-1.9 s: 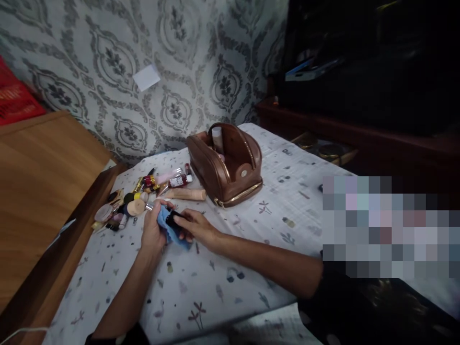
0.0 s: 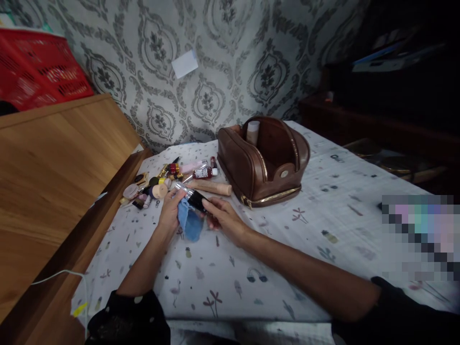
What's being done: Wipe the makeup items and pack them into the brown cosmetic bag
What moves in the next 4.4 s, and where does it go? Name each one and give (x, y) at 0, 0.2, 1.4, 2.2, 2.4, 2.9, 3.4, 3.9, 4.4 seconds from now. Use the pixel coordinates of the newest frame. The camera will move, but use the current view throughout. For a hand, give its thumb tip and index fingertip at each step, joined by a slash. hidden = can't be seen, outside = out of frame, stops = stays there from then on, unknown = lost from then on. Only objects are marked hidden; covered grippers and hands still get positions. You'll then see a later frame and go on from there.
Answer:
black perfume bottle with silver cap: (193, 198) (195, 200) (188, 209) (189, 204) (189, 205) (188, 197) (205, 209) (208, 206) (207, 202)
blue wiping cloth: (189, 220) (189, 221) (185, 223) (190, 224) (189, 225) (197, 224) (201, 227) stops
left hand: (186, 188)/(187, 188) (186, 188)/(188, 187) (184, 190)/(181, 188) (183, 189)/(187, 190) (187, 192)/(187, 196) (199, 197)/(200, 192) (213, 212)/(204, 202) (214, 216)/(208, 201) (215, 211)/(209, 199)
right hand: (200, 200)/(202, 207) (202, 196)/(202, 210) (192, 210)/(195, 217) (195, 206)/(199, 212) (195, 207)/(198, 214) (197, 201)/(199, 213) (201, 199)/(205, 193) (207, 192)/(211, 193) (203, 197)/(211, 190)

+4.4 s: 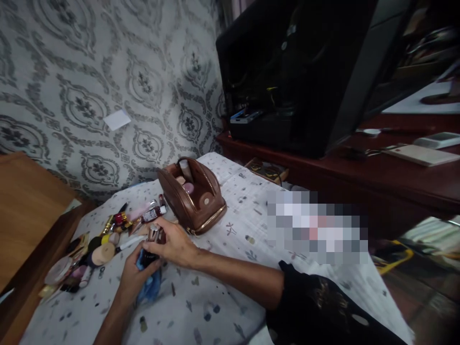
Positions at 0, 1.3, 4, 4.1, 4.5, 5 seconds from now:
black perfume bottle with silver cap: (150, 249) (195, 161) (185, 172) stops
blue wiping cloth: (149, 283) (178, 215) (179, 217) (178, 217) (167, 216) (155, 238)
left hand: (161, 255)/(156, 244) (185, 208)/(187, 194) (182, 210)/(185, 195) (183, 210)/(185, 195) (172, 211)/(171, 197) (158, 238)/(155, 223)
right hand: (143, 247)/(150, 237) (193, 158)/(195, 154) (179, 171)/(183, 167) (180, 171)/(183, 167) (160, 184)/(172, 193) (165, 244)/(156, 233)

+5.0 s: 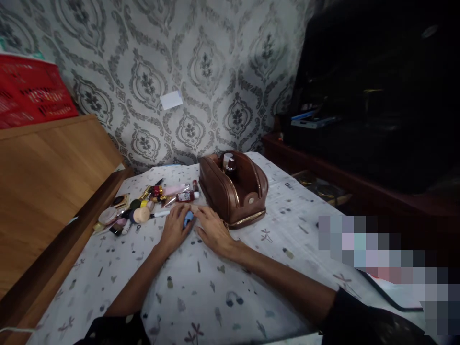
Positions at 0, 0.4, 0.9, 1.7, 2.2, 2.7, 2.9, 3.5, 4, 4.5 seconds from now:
blue wiping cloth: (188, 218) (183, 221) (181, 200) (173, 229) (189, 219) (186, 218) (182, 226) (181, 231) (182, 235) (176, 232)
dark red bottle with white cap: (187, 196) (187, 196) (190, 194) (187, 220) (196, 222) (192, 221) (191, 223) (191, 225) (191, 227) (187, 231)
left hand: (191, 218)/(191, 204) (178, 215)/(183, 204) (187, 196)/(182, 187) (182, 209)/(181, 209) (188, 214)/(188, 201) (186, 214)/(189, 214) (182, 211)/(186, 213) (189, 219)/(192, 221) (192, 218)/(196, 220) (186, 214)/(185, 223)
right hand: (197, 226)/(191, 214) (199, 226)/(193, 218) (199, 227)/(195, 223) (196, 223)/(194, 206) (197, 225)/(194, 214) (196, 224)/(197, 219) (198, 224)/(195, 218) (195, 227)/(191, 217) (195, 225)/(191, 215) (193, 229)/(188, 218)

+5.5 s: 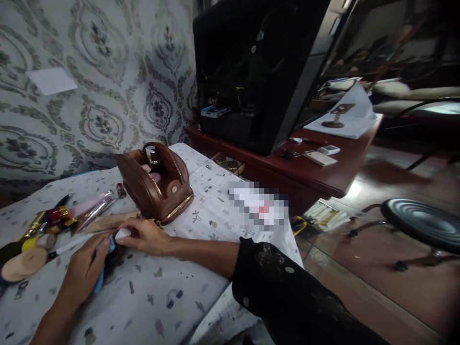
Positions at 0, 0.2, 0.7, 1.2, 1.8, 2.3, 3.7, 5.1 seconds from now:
blue wiping cloth: (103, 264) (100, 263) (95, 266) (116, 240) (109, 237) (113, 239) (106, 242) (93, 248)
dark red bottle with white cap: (116, 246) (116, 242) (114, 245) (114, 258) (116, 246) (113, 250) (110, 255) (111, 244)
left hand: (109, 239)/(117, 235) (103, 236)/(116, 230) (96, 238)/(97, 229) (106, 236)/(113, 231) (100, 234)/(108, 236) (111, 237)/(114, 229) (107, 237)/(106, 252) (105, 242)/(115, 234)
right hand: (112, 244)/(113, 232) (117, 237)/(112, 224) (113, 239)/(112, 226) (123, 244)/(110, 229) (118, 235)/(119, 227) (116, 234)/(114, 229) (111, 239)/(118, 235) (114, 232)/(128, 228)

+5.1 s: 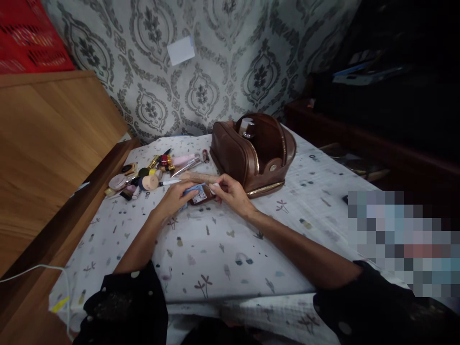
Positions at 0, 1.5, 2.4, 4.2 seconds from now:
blue wiping cloth: (191, 191) (233, 130) (221, 159) (221, 159)
dark red bottle with white cap: (202, 194) (268, 120) (262, 137) hidden
left hand: (199, 190)/(203, 188) (236, 124)/(243, 122) (239, 132)/(247, 134) unknown
right hand: (209, 186)/(216, 187) (276, 110)/(273, 110) (269, 134)/(260, 134) (265, 132)/(258, 137)

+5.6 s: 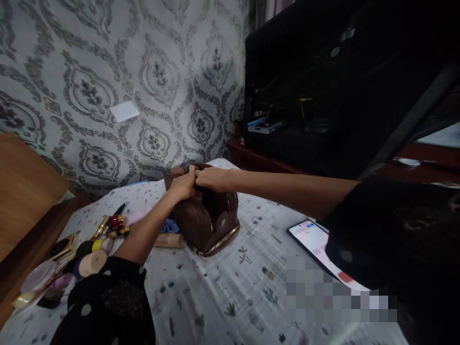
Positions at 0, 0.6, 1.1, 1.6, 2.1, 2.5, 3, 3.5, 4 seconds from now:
round beige powder compact: (93, 263) (93, 263) (93, 263) (93, 263) (93, 263) (93, 263) (93, 263) (99, 259) (104, 255)
left hand: (194, 189)/(196, 169) (207, 196)/(197, 170) (205, 197)/(196, 181) (197, 189)/(195, 183) (198, 188)/(194, 179) (169, 195)/(169, 181) (151, 229)/(149, 217) (103, 241)/(90, 237) (104, 231)/(96, 227)
right hand: (204, 185)/(200, 187) (202, 186)/(199, 187) (203, 183)/(196, 180) (203, 179)/(195, 177) (203, 184)/(201, 185) (191, 195)/(199, 195) (162, 274)/(162, 277) (165, 276)/(160, 279) (162, 278)/(159, 283)

